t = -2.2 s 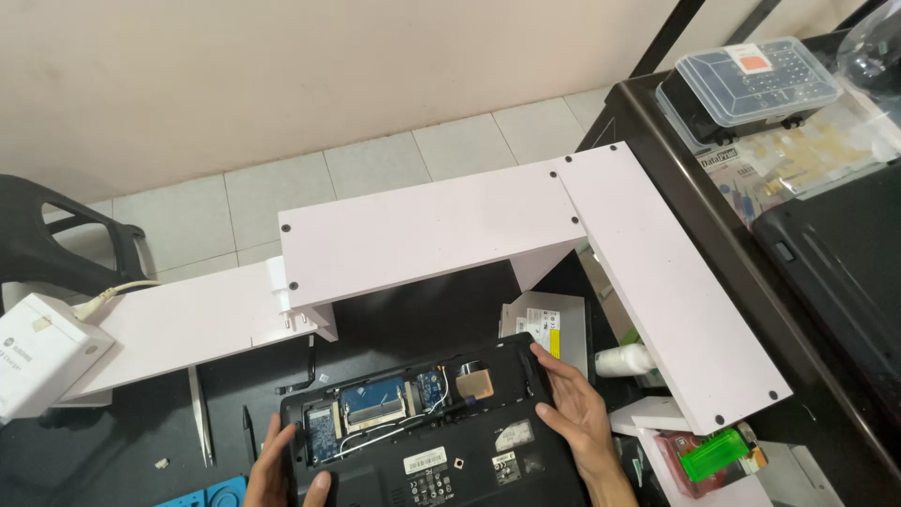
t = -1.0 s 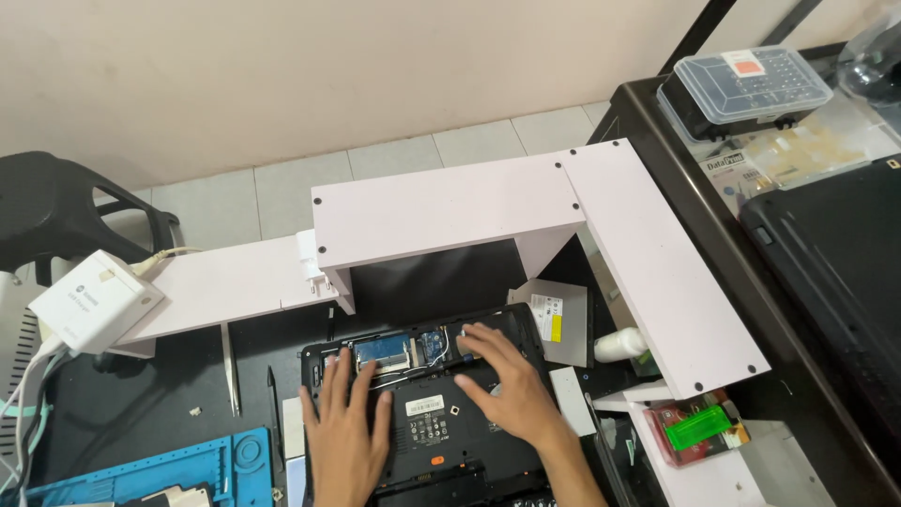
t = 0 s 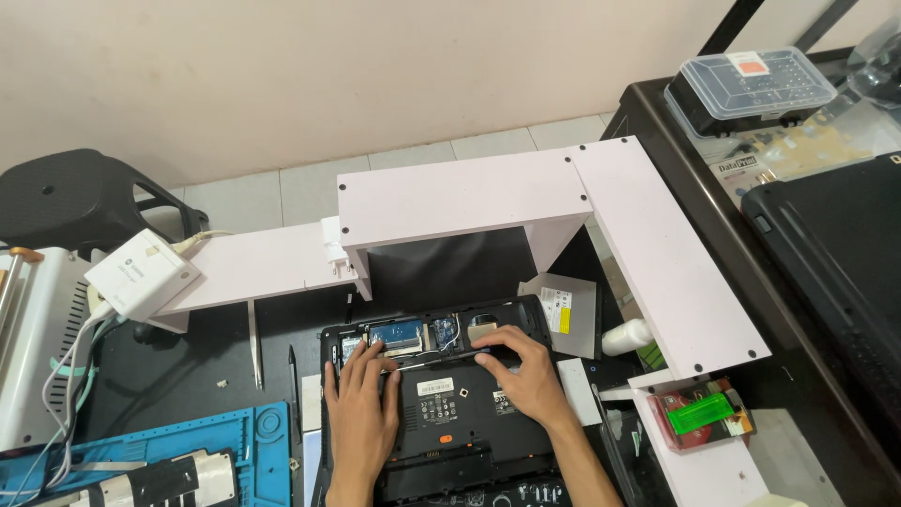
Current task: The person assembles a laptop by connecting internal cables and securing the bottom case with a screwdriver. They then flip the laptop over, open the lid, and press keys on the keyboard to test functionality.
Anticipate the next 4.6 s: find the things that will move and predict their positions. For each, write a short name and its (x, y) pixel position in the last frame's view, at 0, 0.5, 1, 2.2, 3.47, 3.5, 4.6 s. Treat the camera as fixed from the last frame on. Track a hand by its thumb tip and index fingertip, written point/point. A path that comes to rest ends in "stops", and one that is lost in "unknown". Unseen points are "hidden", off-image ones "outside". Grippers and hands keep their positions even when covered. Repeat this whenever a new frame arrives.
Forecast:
screwdriver with black and blue handle: (436, 361) (436, 364) (435, 367) (442, 393) (445, 404) (445, 404) (448, 380)
left hand: (393, 376)/(391, 372) (390, 377)/(389, 375) (388, 380)/(387, 377) (396, 403)/(390, 402) (399, 417)/(393, 412) (399, 417)/(393, 411) (408, 396)/(402, 392)
right hand: (478, 359)/(478, 345) (478, 354)/(478, 343) (471, 358)/(472, 344) (467, 403)/(471, 383) (472, 414)/(476, 395) (472, 414)/(476, 395) (473, 379)/(472, 366)

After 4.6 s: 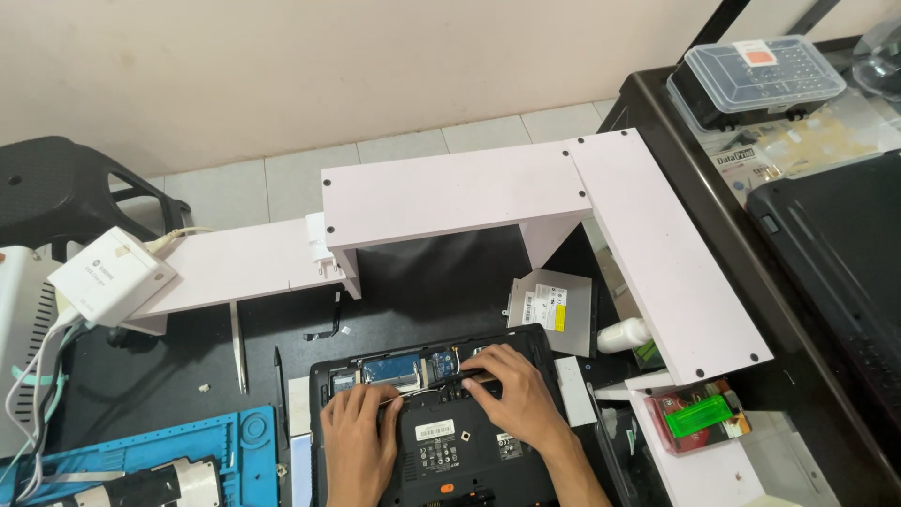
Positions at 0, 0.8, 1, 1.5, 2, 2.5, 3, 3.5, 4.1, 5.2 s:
screwdriver with black and blue handle: (441, 386) (441, 406) (444, 405) (443, 404) (442, 405) (442, 404) (445, 407) (449, 407) (465, 407) (283, 418)
left hand: (398, 403)/(392, 398) (400, 435)/(396, 429) (402, 440)/(394, 432) (401, 442)/(395, 436) (400, 442)/(394, 436) (401, 441)/(395, 435) (402, 440)/(396, 434) (400, 439)/(395, 434) (411, 448)/(404, 441) (281, 479)/(272, 485)
right hand: (467, 384)/(466, 370) (474, 417)/(476, 401) (476, 421)/(478, 404) (475, 422)/(477, 406) (475, 422)/(477, 406) (474, 421)/(478, 405) (477, 421)/(479, 407) (476, 416)/(482, 407) (486, 411)/(496, 403) (528, 441)/(538, 389)

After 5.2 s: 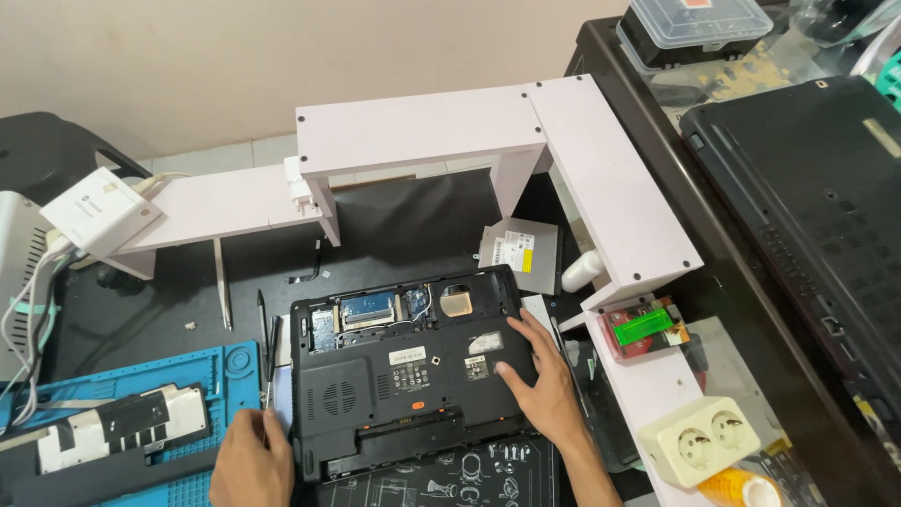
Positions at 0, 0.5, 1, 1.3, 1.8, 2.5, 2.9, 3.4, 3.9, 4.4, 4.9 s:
left hand: (270, 411)/(261, 419) (279, 414)/(269, 425) (283, 414)/(275, 418) (303, 418)/(292, 413) (305, 417)/(292, 409) (327, 429)/(292, 423) (331, 432)/(291, 426) (326, 430)/(290, 423) (324, 429)/(289, 421) (319, 437)/(287, 430) (315, 440)/(282, 433)
right hand: (500, 366)/(510, 320) (531, 357)/(529, 340) (531, 357)/(528, 344) (529, 358)/(527, 343) (529, 358)/(527, 342) (529, 363)/(530, 349) (529, 365)/(531, 351) (529, 359)/(532, 345) (530, 359)/(533, 346) (520, 362)/(525, 348) (520, 364)/(525, 349)

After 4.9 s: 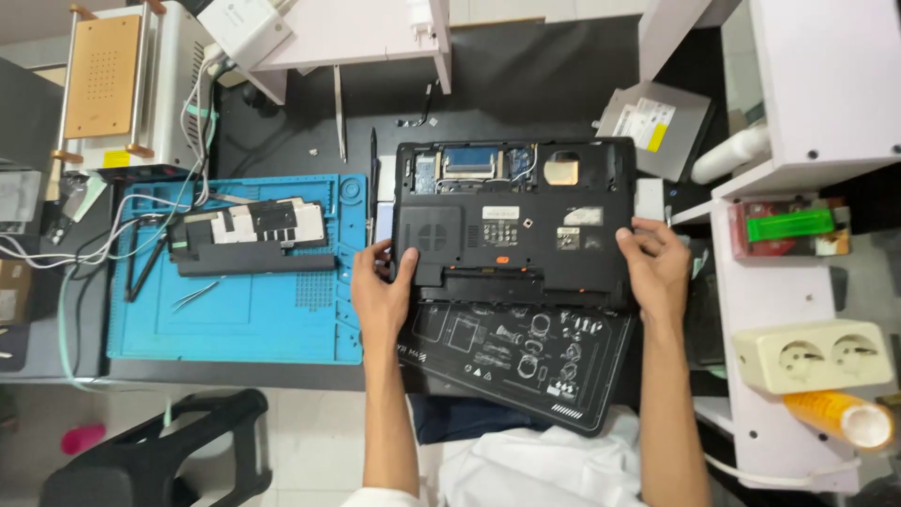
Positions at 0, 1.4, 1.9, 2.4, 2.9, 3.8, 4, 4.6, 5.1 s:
left hand: (414, 253)/(388, 243) (492, 240)/(465, 188) (514, 266)/(489, 189) (515, 263)/(489, 186) (512, 261)/(489, 183) (513, 236)/(495, 179) (513, 235)/(495, 177) (513, 229)/(498, 175) (512, 227)/(497, 174)
right hand: (624, 234)/(633, 220) (623, 230)/(629, 213) (622, 227)/(624, 213) (623, 220)/(624, 204) (624, 218)/(623, 199) (616, 209)/(618, 191) (611, 211)/(618, 190) (611, 204)/(623, 194) (620, 206)/(638, 185)

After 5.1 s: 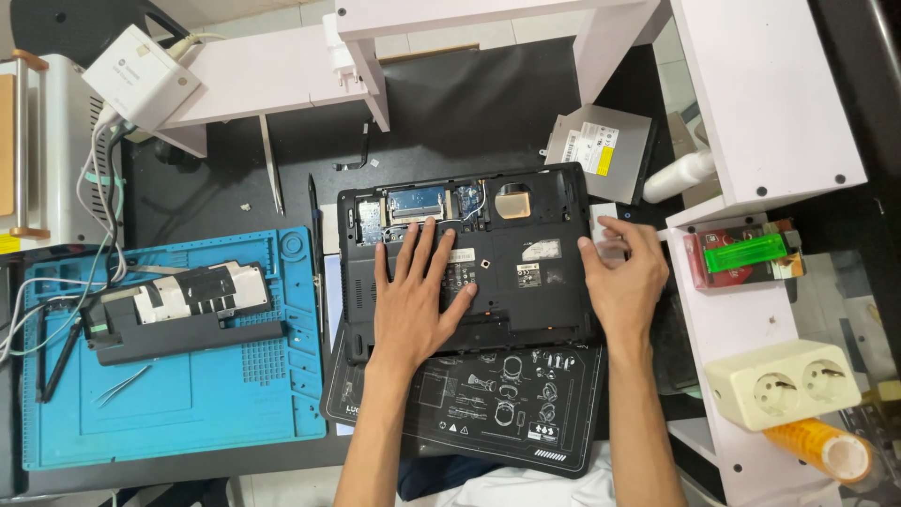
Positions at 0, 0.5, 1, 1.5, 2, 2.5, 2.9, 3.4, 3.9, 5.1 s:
left hand: (471, 285)/(448, 230) (473, 286)/(448, 231) (462, 321)/(428, 261) (460, 321)/(428, 264) (463, 322)/(431, 264) (462, 323)/(429, 264) (361, 299)/(339, 273) (347, 309)/(337, 278) stops
right hand: (580, 246)/(595, 223) (491, 295)/(502, 235) (517, 328)/(576, 249) (595, 299)/(600, 277) (595, 280)/(590, 274) (578, 264)/(585, 269) (599, 244)/(585, 252) (606, 243)/(580, 255) (602, 240)/(571, 248) (611, 238)/(582, 244)

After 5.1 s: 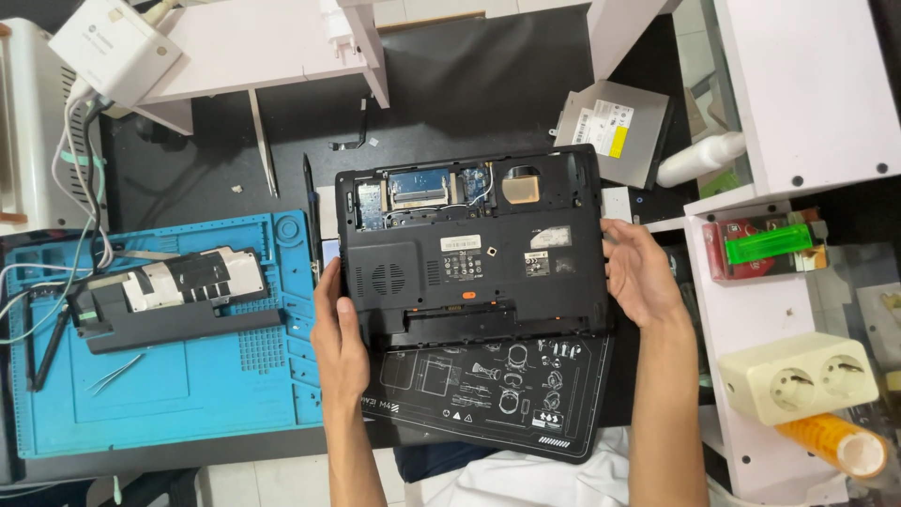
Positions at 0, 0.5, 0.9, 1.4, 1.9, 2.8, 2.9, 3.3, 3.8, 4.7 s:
screwdriver with black and blue handle: (315, 245) (315, 245) (315, 236) (320, 235) (471, 285) (692, 333) (689, 330) (695, 328) hidden hidden
left hand: (344, 295)/(333, 262) (324, 267)/(309, 255) (328, 251)/(315, 252) (326, 246)/(315, 245) (475, 288)/(466, 278) (664, 345)/(642, 322) (661, 337)/(644, 319) (662, 341)/(658, 317) (679, 353)/(678, 346) (670, 361)/(664, 353)
right hand: (620, 221)/(590, 227) (588, 232)/(581, 223) (578, 231)/(600, 238) (580, 234)/(602, 214) (538, 308)/(532, 275) (586, 333)/(624, 295) (586, 330)/(614, 298) (585, 329)/(610, 305) (590, 332)/(612, 304) (602, 324)/(607, 300)

